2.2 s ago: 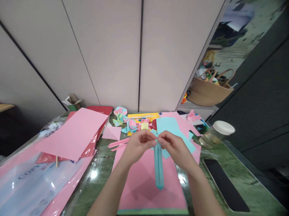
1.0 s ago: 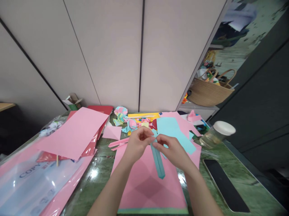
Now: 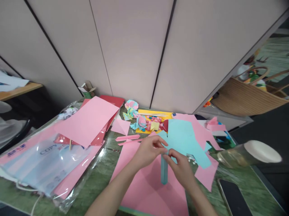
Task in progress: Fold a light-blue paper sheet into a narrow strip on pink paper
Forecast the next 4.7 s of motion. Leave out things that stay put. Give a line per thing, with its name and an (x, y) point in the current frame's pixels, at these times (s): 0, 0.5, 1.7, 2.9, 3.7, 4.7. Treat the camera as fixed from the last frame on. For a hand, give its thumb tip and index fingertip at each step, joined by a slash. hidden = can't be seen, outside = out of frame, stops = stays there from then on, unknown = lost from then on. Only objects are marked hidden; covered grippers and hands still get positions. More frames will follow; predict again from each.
folded light-blue paper strip with pointed ends: (164, 166) hidden (162, 168) (154, 166) (160, 175) (161, 161)
left hand: (167, 151)/(167, 148) (169, 158)/(174, 164) (164, 173)/(163, 169) (153, 159)/(150, 156) (150, 153)/(151, 151) (149, 152)/(149, 152)
right hand: (163, 154)/(169, 161) (178, 157)/(169, 151) (165, 166)/(162, 163) (159, 178)/(157, 173) (160, 171)/(160, 174) (175, 167)/(173, 161)

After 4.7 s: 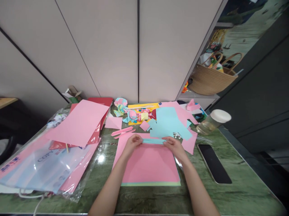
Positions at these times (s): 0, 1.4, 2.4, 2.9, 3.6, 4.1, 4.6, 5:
folded light-blue paper strip with pointed ends: (153, 142) (153, 140) (150, 146) (150, 144) (152, 150) (152, 154) (152, 156) (150, 158)
left hand: (142, 137)/(143, 138) (142, 138)/(143, 136) (145, 138)/(146, 137) (148, 141)/(150, 140) (150, 141)/(150, 140) (151, 145)/(152, 143) (155, 147)/(155, 149) (156, 149)/(155, 151)
right hand: (164, 142)/(163, 139) (164, 140)/(163, 139) (155, 146)/(155, 145) (156, 144)/(154, 147) (152, 150)/(154, 152) (154, 147)/(155, 149) (155, 144)/(157, 148) (156, 144)/(156, 148)

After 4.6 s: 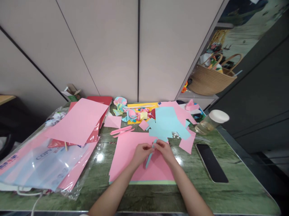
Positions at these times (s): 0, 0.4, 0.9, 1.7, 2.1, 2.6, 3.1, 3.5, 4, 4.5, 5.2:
folded light-blue paper strip with pointed ends: (150, 155) (148, 157) (151, 146) (143, 147) (143, 148) (144, 148) (149, 146) (151, 147) (152, 146) (153, 145) (155, 139)
left hand: (153, 147)/(153, 149) (154, 148)/(153, 150) (151, 146)/(152, 146) (150, 147)/(153, 145) (151, 146)/(152, 146) (150, 146)/(153, 146) (150, 146)/(153, 146) (151, 147)/(154, 148) (150, 147)/(152, 147) (150, 147)/(151, 147) (143, 138)/(144, 137)
right hand: (154, 144)/(156, 148) (155, 143)/(155, 147) (156, 146)/(156, 143) (155, 145)/(154, 147) (156, 146)/(154, 144) (155, 146)/(154, 145) (154, 146)/(154, 147) (154, 146)/(157, 148) (156, 144)/(157, 146) (158, 144)/(157, 145) (167, 138)/(166, 139)

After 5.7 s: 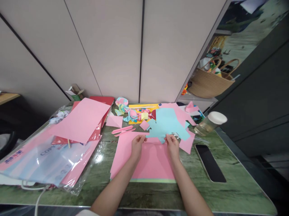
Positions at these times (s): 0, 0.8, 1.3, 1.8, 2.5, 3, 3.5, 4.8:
folded light-blue paper strip with pointed ends: (155, 136) (122, 128) stops
light-blue rectangular paper sheet: (159, 137) (160, 136) (167, 140) (149, 163) (146, 155) (144, 155) (145, 156) (142, 156)
left hand: (145, 136)/(145, 134) (117, 136)/(118, 133) (132, 159)/(136, 153) (138, 172)/(143, 170) (135, 162)/(135, 161) (146, 175)/(146, 162) (147, 180)/(143, 164) (147, 181)/(143, 164)
right hand: (167, 135)/(167, 132) (167, 136)/(168, 131) (167, 142)/(162, 139) (160, 170)/(155, 167) (157, 160)/(159, 162) (156, 159)/(159, 162) (156, 158)/(159, 161) (146, 155)/(148, 158)

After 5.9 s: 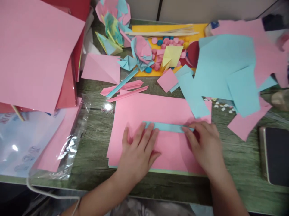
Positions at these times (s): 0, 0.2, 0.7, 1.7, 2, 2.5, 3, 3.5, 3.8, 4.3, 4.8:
left hand: (161, 153)/(158, 132) (161, 152)/(157, 131) (159, 150)/(156, 130) (159, 149)/(155, 131) (159, 149)/(155, 132) (163, 148)/(156, 131) (169, 149)/(162, 129) (166, 150)/(165, 129) (166, 150)/(164, 129) (170, 148)/(169, 130) (170, 150)/(170, 129)
right hand: (184, 130)/(187, 132) (185, 128)/(187, 130) (183, 126)/(187, 130) (182, 125)/(187, 129) (182, 125)/(187, 130) (181, 126)/(187, 130) (184, 125)/(189, 131) (188, 125)/(188, 129) (187, 124)/(188, 128) (171, 145)/(171, 131) (183, 142)/(187, 127)

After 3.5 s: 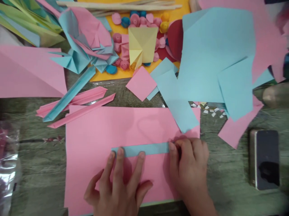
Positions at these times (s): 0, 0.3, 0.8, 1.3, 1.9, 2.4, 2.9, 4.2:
light-blue rectangular paper sheet: (143, 150) (143, 150) (146, 149) (143, 148) (143, 149) (145, 156) (144, 160) (145, 169)
left hand: (148, 176)/(142, 155) (148, 176)/(142, 154) (151, 177)/(148, 156) (152, 177)/(149, 155) (120, 181)/(113, 162) (108, 188)/(112, 165) (115, 184)/(116, 167) (125, 183)/(133, 176)
right hand: (172, 144)/(173, 147) (170, 142)/(173, 147) (150, 179)/(151, 156) (167, 166)/(171, 145) (170, 164)/(173, 145) (145, 178)/(142, 155) (179, 169)/(179, 154) (158, 180)/(155, 163)

